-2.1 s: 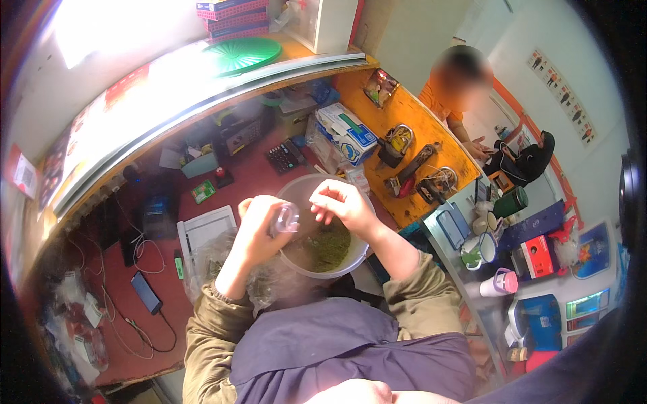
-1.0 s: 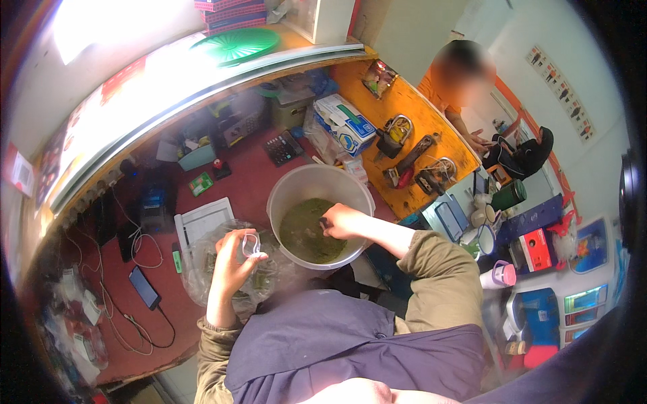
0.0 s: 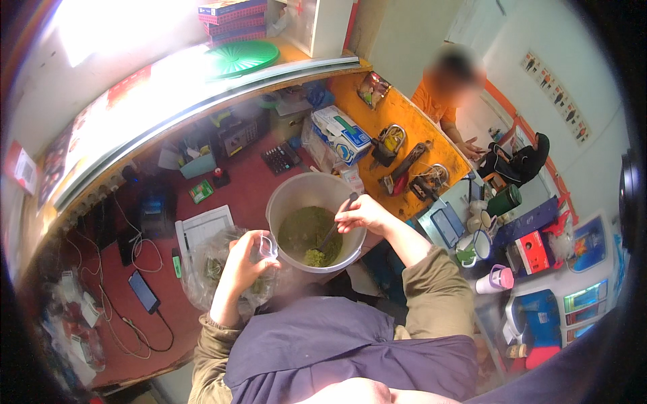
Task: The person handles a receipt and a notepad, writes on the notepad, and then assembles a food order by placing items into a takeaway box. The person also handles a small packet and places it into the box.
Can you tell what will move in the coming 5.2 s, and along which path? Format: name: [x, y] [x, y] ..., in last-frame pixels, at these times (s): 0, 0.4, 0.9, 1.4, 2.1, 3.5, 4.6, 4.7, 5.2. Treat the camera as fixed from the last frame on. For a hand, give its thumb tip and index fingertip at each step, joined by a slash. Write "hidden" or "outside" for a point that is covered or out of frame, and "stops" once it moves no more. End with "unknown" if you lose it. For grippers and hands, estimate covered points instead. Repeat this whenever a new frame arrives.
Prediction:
small clear plastic sauce packet: [267, 247] [294, 235] [292, 227] [298, 220] [278, 220] [319, 206] [275, 258] [255, 272] [233, 288]
long metal spoon: [330, 234] [345, 216] [353, 210] [357, 203] [354, 205] [361, 193] [334, 207] stops
left hand: [278, 264]/[268, 235] [285, 242]/[279, 231] [289, 232]/[281, 215] [298, 222]/[294, 213] [296, 228]/[279, 217] [327, 216]/[317, 199] [263, 260]/[264, 256] [243, 272]/[244, 270] [228, 286]/[230, 284]
right hand: [338, 216]/[338, 219] [367, 202]/[363, 204] [379, 202]/[377, 202] [385, 196]/[383, 197] [379, 199]/[380, 198] [383, 192]/[384, 191] [289, 259]/[290, 261] [265, 272]/[266, 272] [235, 286]/[238, 285]

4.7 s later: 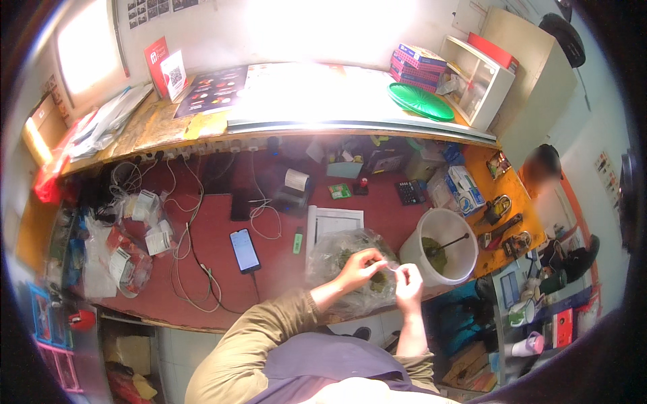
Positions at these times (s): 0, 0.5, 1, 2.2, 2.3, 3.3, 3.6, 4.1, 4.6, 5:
small clear plastic sauce packet: [391, 268] [356, 278] [357, 277] hidden hidden hidden hidden hidden hidden hidden
left hand: [384, 264]/[383, 264] [354, 275]/[352, 274] [353, 267]/[351, 266] [320, 216]/[319, 210] [299, 184]/[294, 177] [285, 164]/[282, 159] [288, 172]/[285, 166] [289, 171]/[282, 164] [287, 170]/[282, 161] [284, 185]/[284, 178]
right hand: [398, 271]/[398, 271] [358, 277]/[361, 277] [367, 276]/[369, 277] [371, 276]/[373, 269] [371, 266]/[372, 256] [313, 177]/[316, 173] [315, 173]/[321, 167] [317, 170]/[323, 164] [314, 173]/[318, 165] [303, 188]/[302, 187]

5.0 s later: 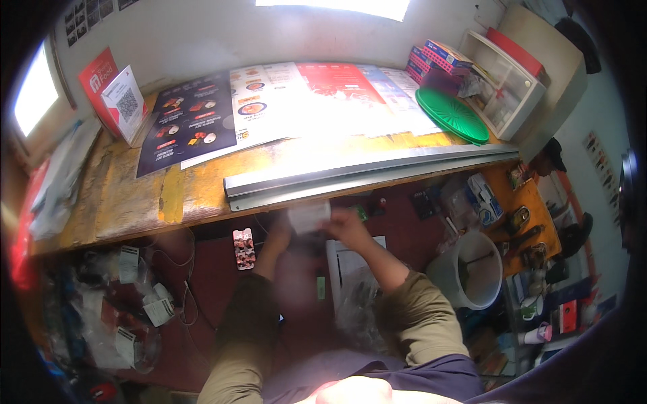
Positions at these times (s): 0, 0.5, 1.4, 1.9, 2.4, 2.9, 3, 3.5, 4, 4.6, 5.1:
long printed receipt: [309, 216] [424, 293] outside hidden hidden hidden hidden hidden hidden hidden hidden
left hand: [293, 220]/[290, 210] [376, 288]/[397, 262] outside outside unknown
right hand: [321, 229]/[320, 226] [435, 289]/[440, 270] unknown

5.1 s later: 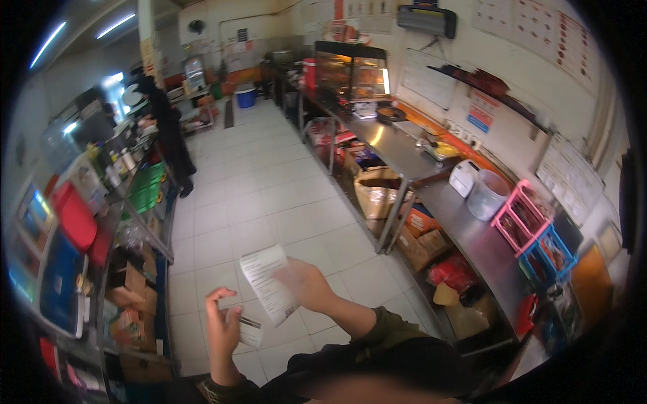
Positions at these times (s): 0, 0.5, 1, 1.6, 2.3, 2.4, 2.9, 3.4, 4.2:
long printed receipt: [270, 283] [322, 256] [325, 228] [277, 178] [256, 131] [259, 127] [265, 106] [267, 94] [268, 81]
short receipt stub: [247, 330] [267, 348] [264, 351] [245, 307] [231, 199] [234, 190] [240, 153] [240, 125] [241, 126]
left hand: [239, 306]/[225, 290] [268, 328]/[265, 316] [263, 328]/[260, 318] [246, 301]/[239, 290] [230, 198]/[231, 190] [235, 187]/[236, 179] [241, 153]/[237, 150] [240, 125]/[240, 122] [240, 126]/[240, 124]
right hand: [277, 274]/[269, 267] [338, 258]/[329, 244] [340, 234]/[336, 215] [288, 182]/[285, 170] [262, 133]/[263, 128] [264, 128]/[266, 124] [269, 106]/[270, 103] [270, 96]/[274, 89] [272, 82]/[275, 77]

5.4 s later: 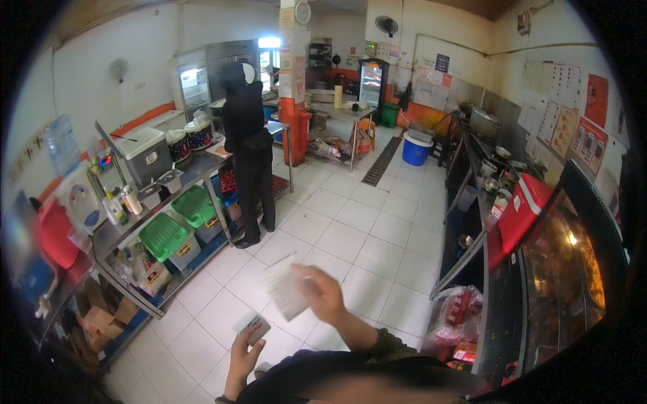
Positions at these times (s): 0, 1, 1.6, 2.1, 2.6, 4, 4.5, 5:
long printed receipt: [287, 287] outside hidden hidden hidden hidden hidden hidden
left hand: [265, 341]/[260, 328] outside unknown
right hand: [298, 285]/[292, 270] outside outside unknown

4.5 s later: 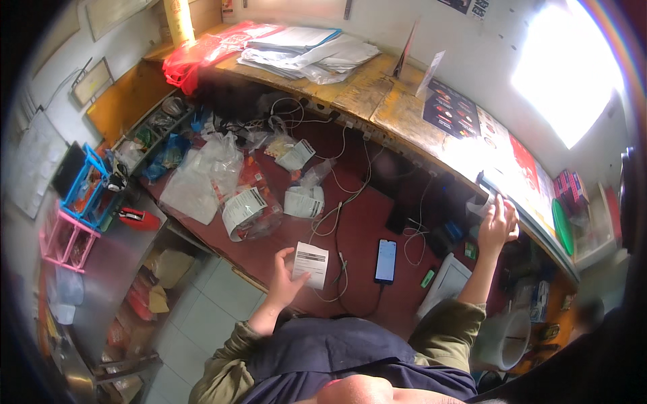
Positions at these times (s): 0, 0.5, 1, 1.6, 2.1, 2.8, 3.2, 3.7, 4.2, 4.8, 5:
short receipt stub: [310, 266] [315, 286] [339, 292] [417, 291] [411, 295] [436, 293] [450, 254] [509, 231] [405, 285] [402, 279] [395, 277]
large clear plastic bag of sauce packets: [455, 320] [455, 320] [455, 320] [455, 320] [455, 320] [452, 324] [456, 323] [489, 305] [476, 306] stops
white paper notepad: [445, 285] [445, 285] [445, 285] [445, 285] [445, 285] [445, 285] [445, 285] [445, 285] [445, 285] [410, 306] [418, 296]
black pen: hidden hidden hidden hidden hidden hidden hidden [441, 296] [441, 296] [437, 351] [449, 345]
left hand: [309, 275]/[294, 251] [310, 296]/[309, 283] [331, 305]/[338, 301] [415, 304]/[409, 292] [406, 305]/[404, 294] [430, 307]/[427, 295] [446, 280]/[450, 273] [508, 254]/[506, 249] [399, 294]/[395, 280] [396, 303]/[405, 287] [396, 304]/[406, 286]
right hand: [493, 210]/[501, 198] [316, 282]/[319, 265] [380, 306]/[389, 296] [430, 327]/[437, 320] [455, 340]/[464, 336] [446, 328]/[453, 327] [473, 343]/[472, 342] [485, 343]/[485, 342] [426, 310]/[433, 302] [441, 344]/[448, 339] [440, 344]/[447, 339]

